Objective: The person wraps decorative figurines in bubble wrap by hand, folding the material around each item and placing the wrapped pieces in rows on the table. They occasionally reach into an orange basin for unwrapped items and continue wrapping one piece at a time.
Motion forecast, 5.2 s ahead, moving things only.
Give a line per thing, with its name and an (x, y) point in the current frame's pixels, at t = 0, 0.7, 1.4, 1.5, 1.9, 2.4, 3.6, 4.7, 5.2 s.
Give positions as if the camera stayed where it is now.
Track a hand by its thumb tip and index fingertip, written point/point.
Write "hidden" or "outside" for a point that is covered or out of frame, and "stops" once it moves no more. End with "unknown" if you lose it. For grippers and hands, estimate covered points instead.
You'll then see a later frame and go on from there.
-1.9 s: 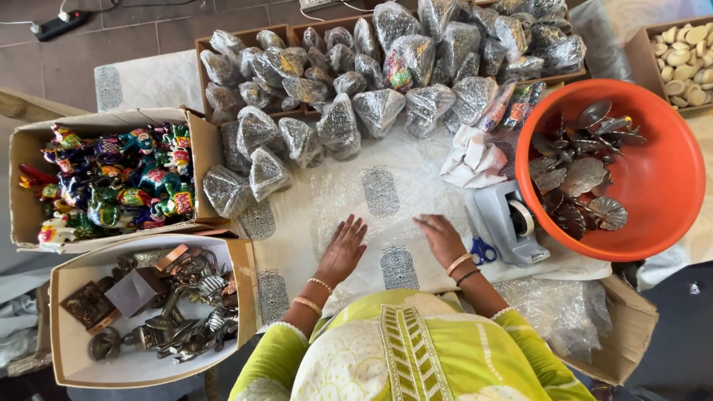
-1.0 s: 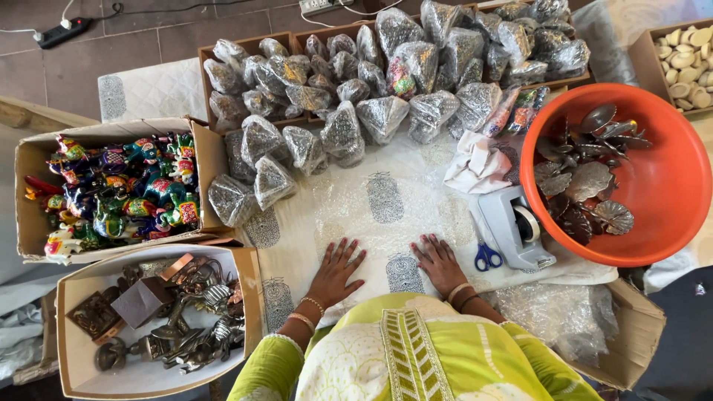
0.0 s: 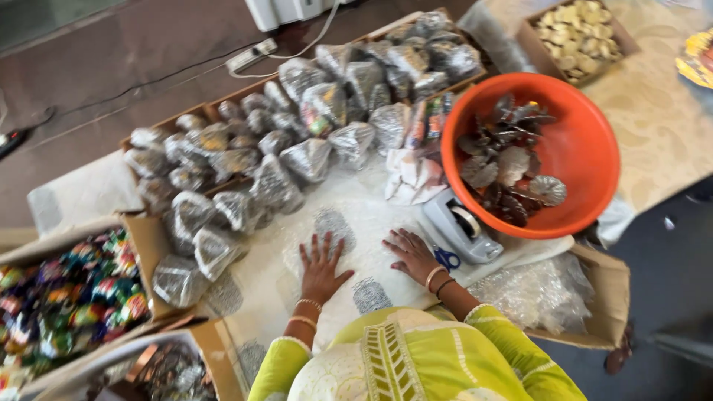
small ribbed metal lamp figurine: hidden hidden hidden hidden hidden hidden (535, 186) (331, 250) (325, 261)
white wiping cloth: (413, 177) (413, 177) (413, 177) (413, 177) (413, 177) (413, 177) (413, 177) (398, 170) (312, 245)
large scalloped metal dish: (511, 165) (511, 165) (508, 165) (511, 162) (523, 164) (527, 171) stops
left hand: (355, 271)/(342, 238) (354, 266)/(343, 233) (347, 269)/(345, 240) (347, 270)/(345, 241) (348, 271)/(346, 242) (349, 275)/(346, 249) (345, 269)/(344, 252) (323, 253)/(327, 247) (321, 258)/(326, 251)
right hand: (392, 266)/(386, 237) (492, 205)/(486, 204) (519, 164)/(524, 160) (528, 157)/(530, 157) (555, 148)/(549, 163) (556, 162)/(550, 168) (555, 188)/(551, 175) (395, 185)/(397, 176) (324, 267)/(317, 255)

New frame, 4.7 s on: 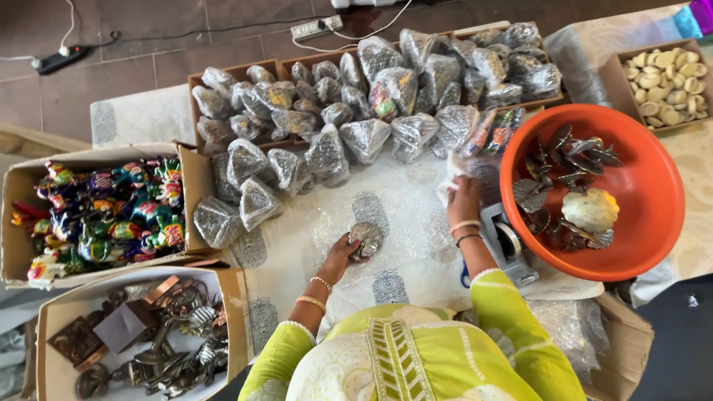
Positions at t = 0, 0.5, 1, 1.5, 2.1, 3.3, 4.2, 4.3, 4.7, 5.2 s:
small ribbed metal lamp figurine: (365, 238) (355, 248) (363, 247) (363, 242) (358, 250) (368, 246) (402, 227) (399, 223) (369, 233) (372, 231)
white wiping cloth: (453, 178) (352, 228) (360, 223) (370, 242) (360, 232) (451, 188) (466, 179) stops
left hand: (358, 240)/(362, 234) (353, 244)/(358, 239) (353, 240)/(360, 238) (356, 237)/(362, 233) (349, 237)/(357, 232) (356, 236)/(361, 246) (365, 258)/(367, 252) (366, 266)/(371, 259) (365, 274)/(371, 265) (360, 286)/(369, 272)
right hand: (446, 192)/(451, 184) (359, 253)/(354, 240) (361, 239)/(362, 232) (365, 264)/(368, 252) (354, 265)/(351, 250) (438, 214)/(465, 186) (404, 233)/(405, 225) (402, 225)/(404, 215) (370, 249)/(361, 229) (384, 246)/(383, 223)

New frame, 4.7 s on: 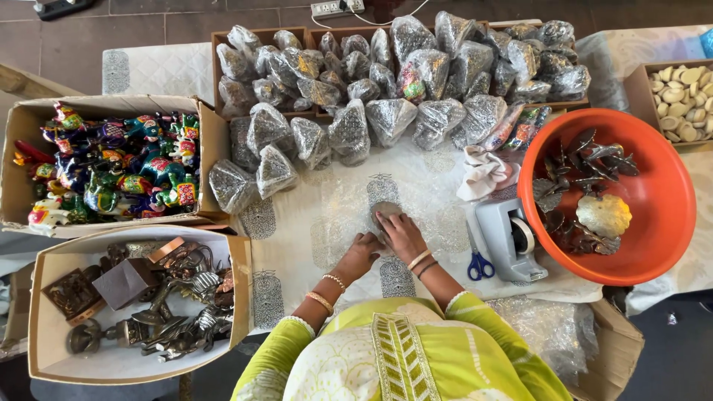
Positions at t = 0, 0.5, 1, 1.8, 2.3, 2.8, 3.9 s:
clear bubble wrap sheet: (387, 214) (388, 215) (388, 215) (388, 215) (385, 214) (405, 209) (407, 216)
small ribbed metal lamp figurine: (385, 216) (388, 215) (391, 210) (390, 216) (390, 215) (401, 221) (398, 218)
left hand: (377, 257)/(384, 249) (372, 268)/(383, 255) (372, 275)/(382, 258) (349, 233)/(344, 223) (346, 199)/(343, 196) (398, 218)/(398, 217) (369, 228)/(382, 220)
right hand: (384, 233)/(379, 212) (398, 231)/(400, 207) (404, 226)/(405, 213) (405, 231)/(403, 219) (400, 234)/(402, 218) (401, 236)/(405, 223) (407, 225)/(406, 212)

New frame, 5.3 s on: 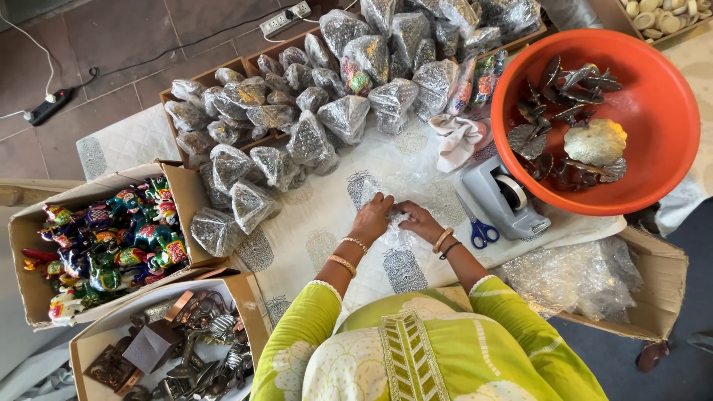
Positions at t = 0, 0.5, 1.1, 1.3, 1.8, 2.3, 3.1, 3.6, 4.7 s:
clear bubble wrap sheet: (392, 214) (393, 211) (380, 207) (373, 200) (376, 205) (381, 211) (387, 210) (393, 208) (391, 201)
small ribbed metal lamp figurine: (389, 214) (388, 213) (370, 208) (370, 203) (371, 207) (373, 212) (376, 212) (379, 211) (381, 204)
left hand: (389, 221)/(390, 206) (376, 213)/(380, 210) (380, 234)/(388, 214) (379, 235)/(387, 216) (379, 233)/(388, 215) (381, 236)/(388, 219) (374, 225)/(377, 198) (374, 222)/(380, 203) (382, 220)/(379, 205)
right hand: (397, 225)/(391, 209) (389, 220)/(389, 208) (399, 199)/(400, 192) (374, 187)/(376, 170) (373, 201)/(371, 194) (393, 227)/(377, 208) (388, 216)/(386, 213) (393, 240)/(388, 217) (385, 208)/(387, 197)

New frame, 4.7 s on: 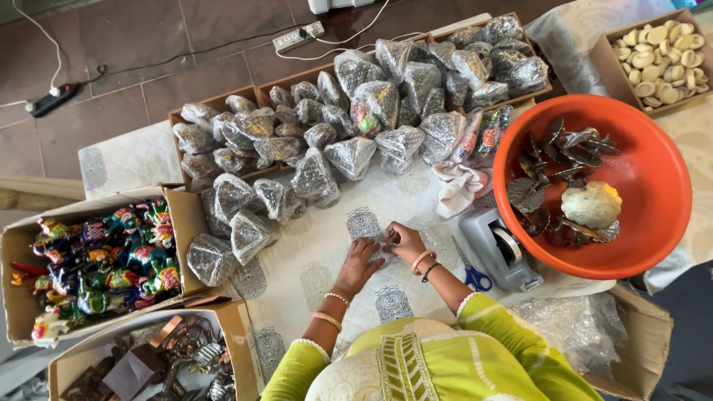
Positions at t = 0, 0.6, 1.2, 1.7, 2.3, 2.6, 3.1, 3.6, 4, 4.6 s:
small ribbed metal lamp figurine: (380, 245) (386, 244) (382, 233) (381, 229) (385, 230) (383, 232) (380, 231) (380, 235) stops
left hand: (381, 262)/(379, 247) (389, 263)/(388, 246) (386, 247)/(383, 234) (383, 242)/(382, 230) (386, 242)/(387, 231) (386, 246)/(386, 234) (383, 248)/(384, 237) stops
right hand: (383, 248)/(387, 238) (389, 252)/(387, 234) (389, 235)/(390, 225) (382, 234)/(386, 224) (390, 231)/(388, 222) (390, 231)/(392, 222) (388, 230)/(390, 226) (397, 233)/(396, 230) (404, 236)/(406, 228) (408, 232)/(410, 228)

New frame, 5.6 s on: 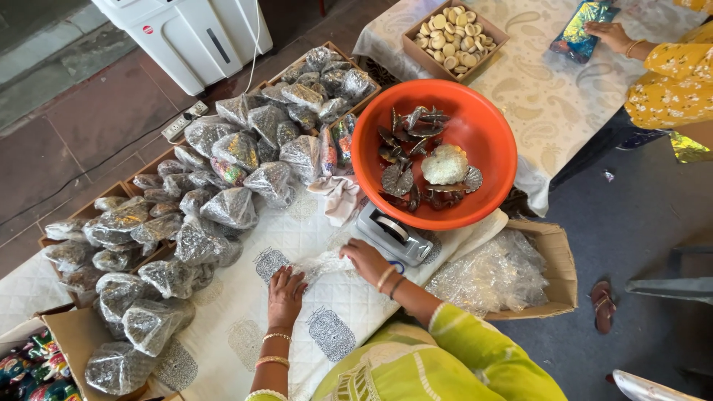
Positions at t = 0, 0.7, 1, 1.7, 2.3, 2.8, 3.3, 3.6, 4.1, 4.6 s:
clear bubble wrap sheet: (321, 264) (330, 260) (322, 263) (317, 261) (310, 266) (307, 267) (294, 282) stops
small ribbed metal lamp figurine: (301, 272) (301, 273) (293, 277) (295, 278) (294, 276) (293, 278) (290, 284) stops
left hand: (305, 282)/(303, 272) (303, 283)/(301, 274) (299, 286)/(296, 276) (299, 290)/(298, 279) (297, 291)/(296, 280) (297, 290)/(296, 279) (294, 292)/(283, 275) (295, 295)/(281, 277) (292, 295)/(289, 285) (300, 294)/(280, 274)
right hand: (351, 256)/(343, 256) (405, 289)/(403, 283) (362, 277)/(357, 267) (327, 228)/(326, 226) (325, 241)/(319, 239) (312, 244)/(302, 233) (301, 286)/(292, 277) (299, 286)/(295, 281) (301, 286)/(295, 281) (306, 286)/(299, 281)

